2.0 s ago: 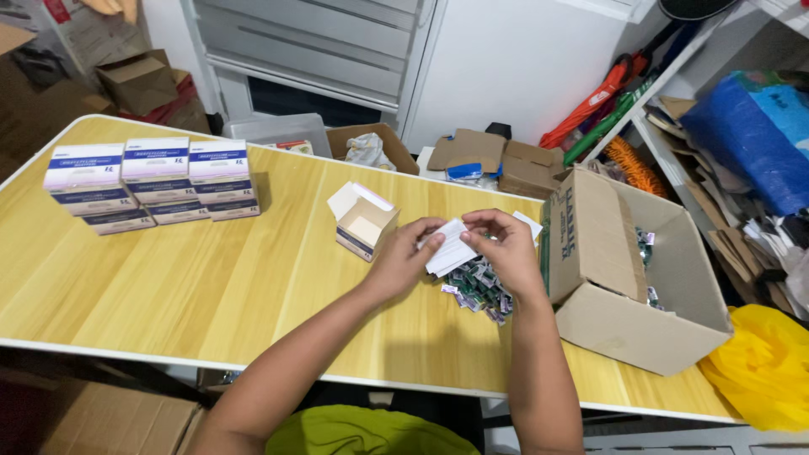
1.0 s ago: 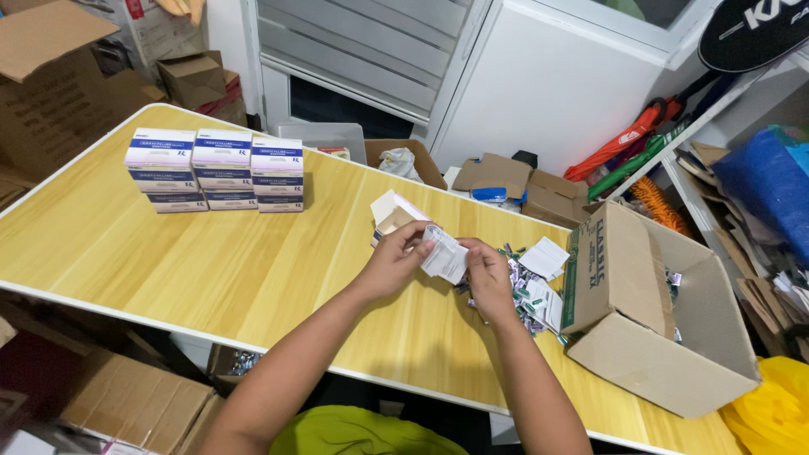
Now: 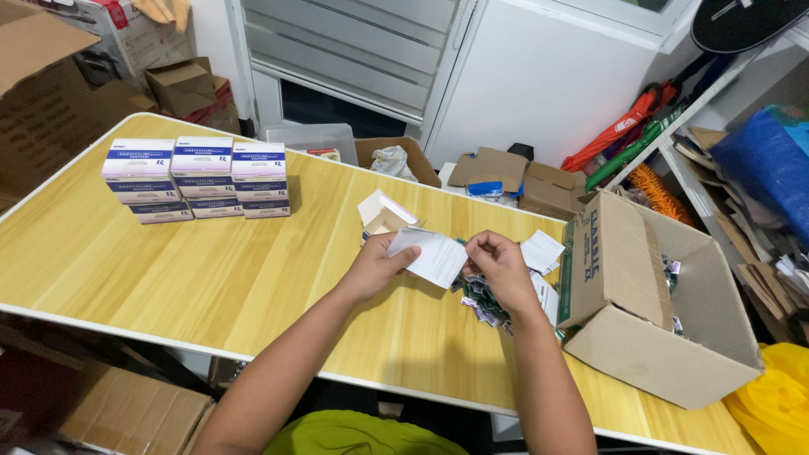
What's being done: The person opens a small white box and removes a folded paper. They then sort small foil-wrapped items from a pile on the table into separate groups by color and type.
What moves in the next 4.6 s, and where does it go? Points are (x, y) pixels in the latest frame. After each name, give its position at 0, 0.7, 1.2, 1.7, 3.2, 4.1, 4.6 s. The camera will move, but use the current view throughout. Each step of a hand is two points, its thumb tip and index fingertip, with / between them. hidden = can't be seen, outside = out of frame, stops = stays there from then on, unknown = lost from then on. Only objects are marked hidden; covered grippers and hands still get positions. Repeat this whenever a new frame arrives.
folded white paper leaflet: (431, 257) (422, 251) (416, 249) (421, 257) (429, 247) (433, 247) (434, 252)
left hand: (418, 249)/(426, 245) (421, 249)/(426, 254) (401, 229)/(407, 236) (411, 236)/(412, 235) (414, 235)/(422, 243) (412, 245)/(429, 238) (421, 247)/(431, 251)
right hand: (469, 244)/(466, 250) (431, 255)/(445, 239) (441, 257)/(449, 242) (436, 260)/(435, 242) (453, 241)/(442, 241) (443, 251)/(453, 244) (448, 247)/(461, 230)

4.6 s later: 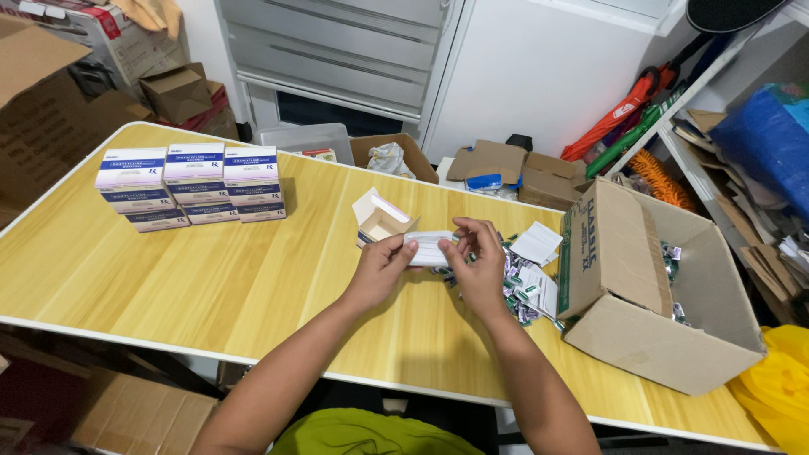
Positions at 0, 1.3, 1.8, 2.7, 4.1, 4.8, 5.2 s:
folded white paper leaflet: (429, 249) (421, 251) (423, 248) (422, 243) (419, 257) (426, 250) (424, 267)
left hand: (415, 244)/(426, 248) (414, 249)/(408, 222) (411, 244)/(413, 235) (408, 240)/(411, 235) (410, 243)/(415, 232) (419, 247)/(419, 228) (424, 250)/(423, 246)
right hand: (442, 243)/(454, 226) (436, 253)/(443, 234) (443, 242)/(448, 234) (432, 253)/(432, 258) (446, 254)/(441, 249) (444, 248)/(448, 245) (435, 259)/(439, 255)

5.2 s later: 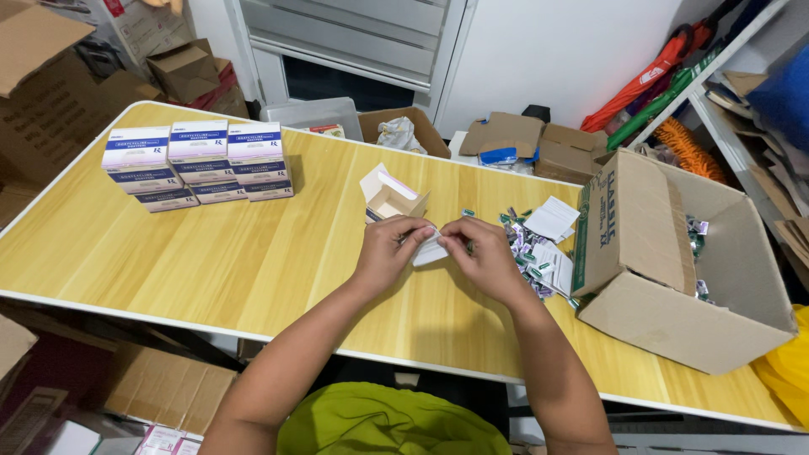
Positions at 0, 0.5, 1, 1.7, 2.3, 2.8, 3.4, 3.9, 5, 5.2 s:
folded white paper leaflet: (430, 249) (423, 252) (418, 240) (447, 198) (378, 177) (393, 206) (387, 212) (355, 198) stops
small open white and blue box: (392, 202) (392, 202) (392, 202) (381, 217) (376, 205) (389, 206) (389, 206) (354, 192) stops
left hand: (430, 231)/(429, 227) (421, 228)/(419, 225) (409, 216)/(412, 213) (380, 213)/(345, 171) (394, 229)/(352, 177) (393, 230)/(370, 184) (396, 229)/(371, 179) (382, 218)/(329, 176) (417, 257)/(410, 243) (412, 260)/(406, 246)
right hand: (442, 240)/(445, 236) (433, 241)/(432, 255) (433, 233)/(435, 235) (470, 200)/(469, 210) (392, 161)/(398, 158) (394, 193)/(397, 186) (397, 202)/(388, 198) (476, 191)/(465, 185) (435, 257)/(438, 246) (430, 261)/(434, 255)

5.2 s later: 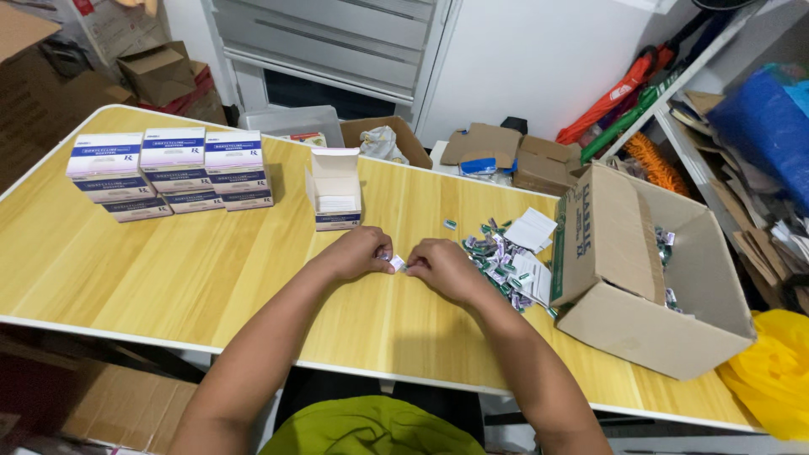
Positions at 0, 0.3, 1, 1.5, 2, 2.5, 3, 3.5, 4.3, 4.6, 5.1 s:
purple and white foil packet: (397, 263) (396, 262) (364, 251) hidden hidden hidden hidden hidden hidden (359, 259) (349, 257)
left hand: (390, 270)/(384, 256) (394, 268)/(392, 253) (359, 257)/(370, 248) (363, 264)/(382, 243) (380, 257)/(396, 247) (381, 253)/(392, 246) (383, 254)/(392, 245) (382, 254)/(391, 244) (378, 249)/(385, 240) (373, 236)/(379, 226) (312, 279)/(313, 268)
right hand: (408, 272)/(413, 265) (459, 228)/(463, 226) (389, 272)/(388, 264) (466, 249)/(459, 241) (439, 275)/(436, 266) (463, 247)/(461, 242) (420, 262)/(422, 251) (452, 246)/(445, 246) (440, 277)/(436, 263) (412, 284)/(406, 275) (359, 266)/(354, 258)

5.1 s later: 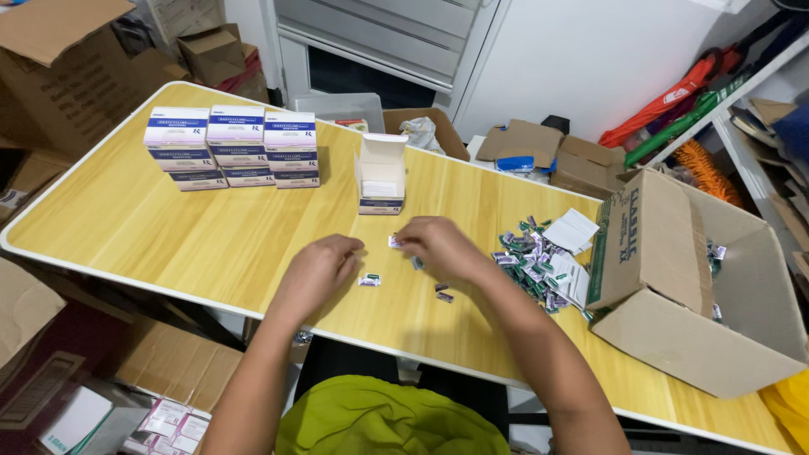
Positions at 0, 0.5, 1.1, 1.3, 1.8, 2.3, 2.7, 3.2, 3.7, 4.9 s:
handful of green and purple foil packets: hidden hidden hidden hidden (398, 273) hidden hidden hidden (287, 229) (287, 229)
purple and silver foil packet: hidden hidden hidden hidden hidden hidden hidden hidden (442, 263) (382, 267)
left hand: (358, 258)/(359, 248) (388, 283)/(379, 261) (384, 274)/(375, 254) (384, 275)/(376, 255) (408, 321)/(376, 237) (419, 292)/(422, 262) (349, 250)/(355, 242) (314, 220)/(306, 208) (420, 266)/(421, 255) (391, 273)/(382, 266)
right hand: (403, 250)/(397, 241) (441, 238)/(437, 234) (447, 288)/(440, 265) (439, 289)/(437, 276) (406, 241)/(393, 234) (438, 228)/(430, 219) (465, 217)/(461, 210) (519, 232)/(513, 227) (486, 234)/(479, 232) (481, 255)/(478, 247)

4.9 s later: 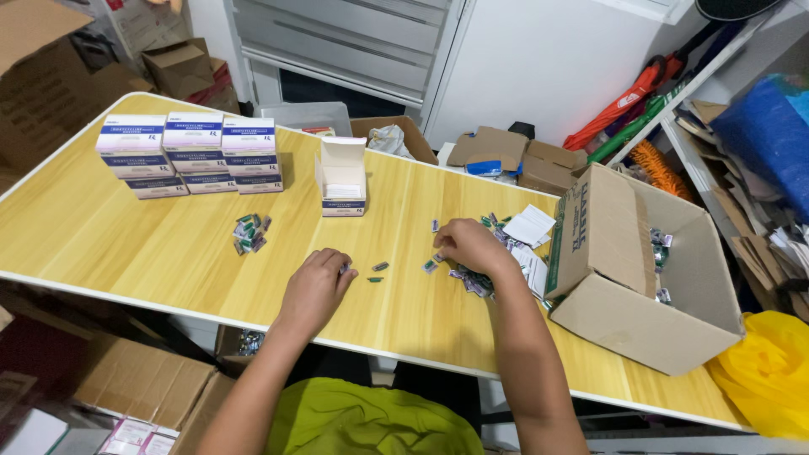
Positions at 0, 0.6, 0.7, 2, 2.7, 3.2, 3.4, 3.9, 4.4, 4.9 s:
green and purple foil packets: (434, 262) (402, 281) stops
purple and white foil packet: hidden hidden hidden (445, 253) (408, 247) (381, 242) (378, 250) stops
purple and silver foil packet: (344, 267) (344, 266) (346, 266) (346, 266) (344, 267) (337, 265) (334, 264) (327, 261) stops
left hand: (354, 273)/(345, 266) (355, 272)/(346, 265) (354, 271)/(347, 265) (352, 270)/(347, 265) (343, 268)/(342, 260) (359, 274)/(351, 254) (362, 290)/(359, 267) (363, 288)/(368, 279) (358, 270)/(359, 263) outside
right hand: (443, 253)/(441, 245) (446, 229)/(443, 226) (444, 228)/(435, 220) (451, 231)/(444, 226) (387, 251)/(386, 247) (383, 248)/(380, 237) (389, 240)/(387, 233) (403, 247)/(400, 241) (406, 251)/(404, 248) (405, 249)/(403, 247)

